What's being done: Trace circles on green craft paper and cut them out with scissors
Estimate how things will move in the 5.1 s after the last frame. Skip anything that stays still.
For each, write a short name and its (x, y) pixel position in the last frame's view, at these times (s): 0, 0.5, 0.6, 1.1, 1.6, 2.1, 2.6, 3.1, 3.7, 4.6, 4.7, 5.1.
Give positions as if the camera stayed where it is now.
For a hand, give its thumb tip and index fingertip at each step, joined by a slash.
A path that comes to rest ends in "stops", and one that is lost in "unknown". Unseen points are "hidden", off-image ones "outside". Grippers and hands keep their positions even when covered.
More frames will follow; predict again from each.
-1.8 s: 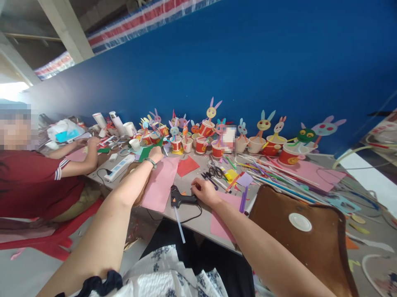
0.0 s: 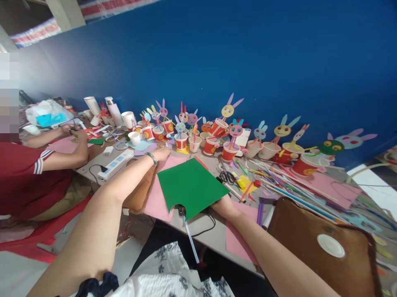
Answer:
green craft paper sheet: (191, 186) (192, 185) (191, 186) (180, 177) (180, 177) (179, 174) (180, 170) stops
black hot glue gun: (182, 211) (182, 211) (182, 211) (189, 207) (199, 221) (206, 218) (208, 216) (205, 209) (198, 211) stops
black-handled scissors: (227, 177) (227, 177) (227, 177) (227, 177) (227, 177) (227, 177) (227, 177) (227, 177) (226, 177) (225, 174) (225, 175) (254, 185)
left hand: (170, 157)/(172, 156) (185, 176)/(188, 159) (189, 179)/(191, 159) (180, 188)/(187, 184) (168, 193)/(173, 190) (174, 196)/(173, 194) (195, 190)/(193, 186) (171, 194)/(194, 176) (178, 179)/(189, 166) (175, 186)/(191, 169) (175, 187)/(191, 169) (179, 190)/(193, 166)
right hand: (202, 193)/(201, 190) (201, 195)/(198, 190) (202, 195)/(198, 190) (195, 215)/(198, 208) (213, 226)/(216, 220) (222, 222)/(223, 212) (226, 217)/(218, 210) (217, 210)/(216, 203) (221, 179)/(227, 173) (223, 179)/(226, 173) (223, 180)/(227, 173) (251, 190)/(254, 181)

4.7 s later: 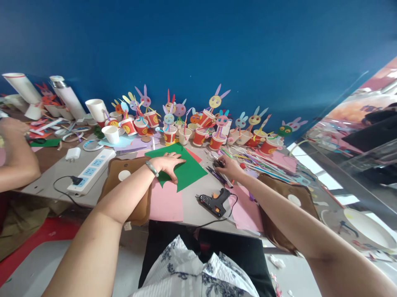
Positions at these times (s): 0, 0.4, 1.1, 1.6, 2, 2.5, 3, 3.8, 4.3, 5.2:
green craft paper sheet: (177, 165) (177, 165) (177, 165) (177, 163) (177, 166) (179, 169) (181, 169) (182, 170) (183, 174) (183, 168)
black-handled scissors: (219, 163) (246, 169) (265, 182) stops
left hand: (175, 184)/(185, 162) (180, 186)/(186, 159) (186, 166)/(186, 160) (185, 164)/(185, 161) (186, 166)/(187, 161) (189, 174)/(190, 165) (188, 172)/(191, 167) (185, 160)/(183, 152) (185, 174)/(183, 158) (189, 179)/(196, 169)
right hand: (217, 168)/(218, 161) (242, 173)/(242, 164) (207, 193)/(205, 186) (175, 184)/(176, 179) (183, 185)/(179, 179) (193, 190)/(186, 183) unknown

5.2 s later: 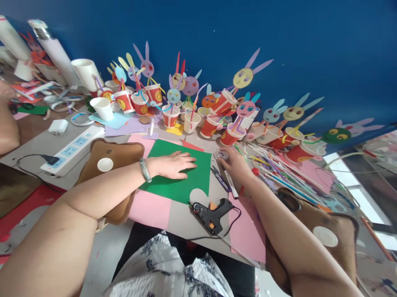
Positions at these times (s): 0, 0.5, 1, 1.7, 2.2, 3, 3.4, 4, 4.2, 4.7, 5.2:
clear tape roll: (220, 154) (208, 169) (201, 175) (202, 171) (202, 173) (204, 175) (199, 173) stops
left hand: (185, 178)/(197, 166) (182, 184)/(195, 159) (181, 182)/(193, 169) (199, 177)/(191, 175) (196, 167)/(192, 169) (196, 172)/(196, 171) (193, 164)/(193, 167) (194, 169)/(193, 171) (194, 166)/(193, 169) (191, 167)/(190, 169) (192, 167)/(188, 168)
right hand: (219, 158)/(218, 150) (210, 175)/(207, 153) (203, 180)/(199, 159) (202, 176)/(202, 157) (202, 178)/(201, 157) (205, 181)/(200, 158) (205, 181)/(200, 158) (200, 182)/(199, 159) (203, 178)/(200, 158) stops

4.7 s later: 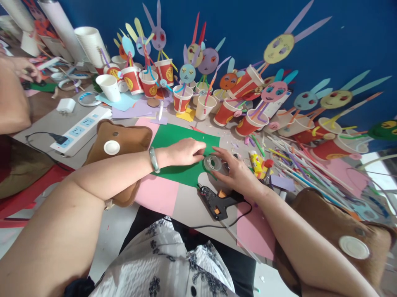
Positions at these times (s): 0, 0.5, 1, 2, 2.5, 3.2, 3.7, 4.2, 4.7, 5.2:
left hand: (201, 156)/(200, 158) (203, 156)/(198, 157) (196, 157)/(212, 159) (193, 159)/(208, 166) (193, 159)/(209, 165) (194, 161)/(209, 165) stops
right hand: (212, 170)/(211, 148) (213, 170)/(211, 149) (215, 170)/(211, 148) (230, 164)/(218, 145) (231, 164)/(217, 152) (228, 166)/(215, 152) (225, 163)/(214, 150) stops

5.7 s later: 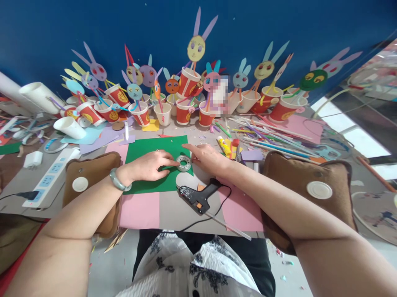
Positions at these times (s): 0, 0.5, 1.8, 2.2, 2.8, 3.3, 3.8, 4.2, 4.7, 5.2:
right hand: (195, 157)/(182, 147) (196, 157)/(183, 146) (197, 158)/(184, 148) (201, 154)/(192, 153) (201, 156)/(196, 158) (195, 158)/(186, 150) (195, 157)/(187, 152) (196, 156)/(189, 151) (198, 158)/(194, 160) (192, 155)/(192, 158)

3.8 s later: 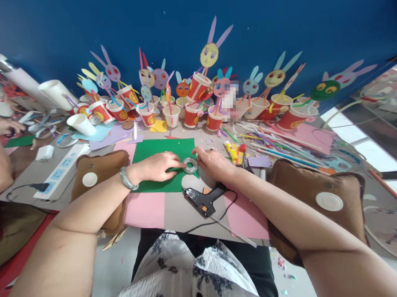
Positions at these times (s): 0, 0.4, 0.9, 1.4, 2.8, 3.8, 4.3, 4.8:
left hand: (175, 172)/(186, 169) (176, 171)/(187, 168) (176, 171)/(187, 168) (176, 171)/(187, 167) (176, 171)/(187, 168) (175, 177)/(190, 169) (177, 185)/(194, 173) (177, 180)/(194, 172)
right hand: (201, 160)/(193, 154) (203, 159)/(195, 154) (204, 161)/(200, 163) (199, 158)/(199, 160) (194, 169)/(193, 162) (195, 164)/(191, 161) (199, 162)/(194, 158) (233, 144)/(233, 144)

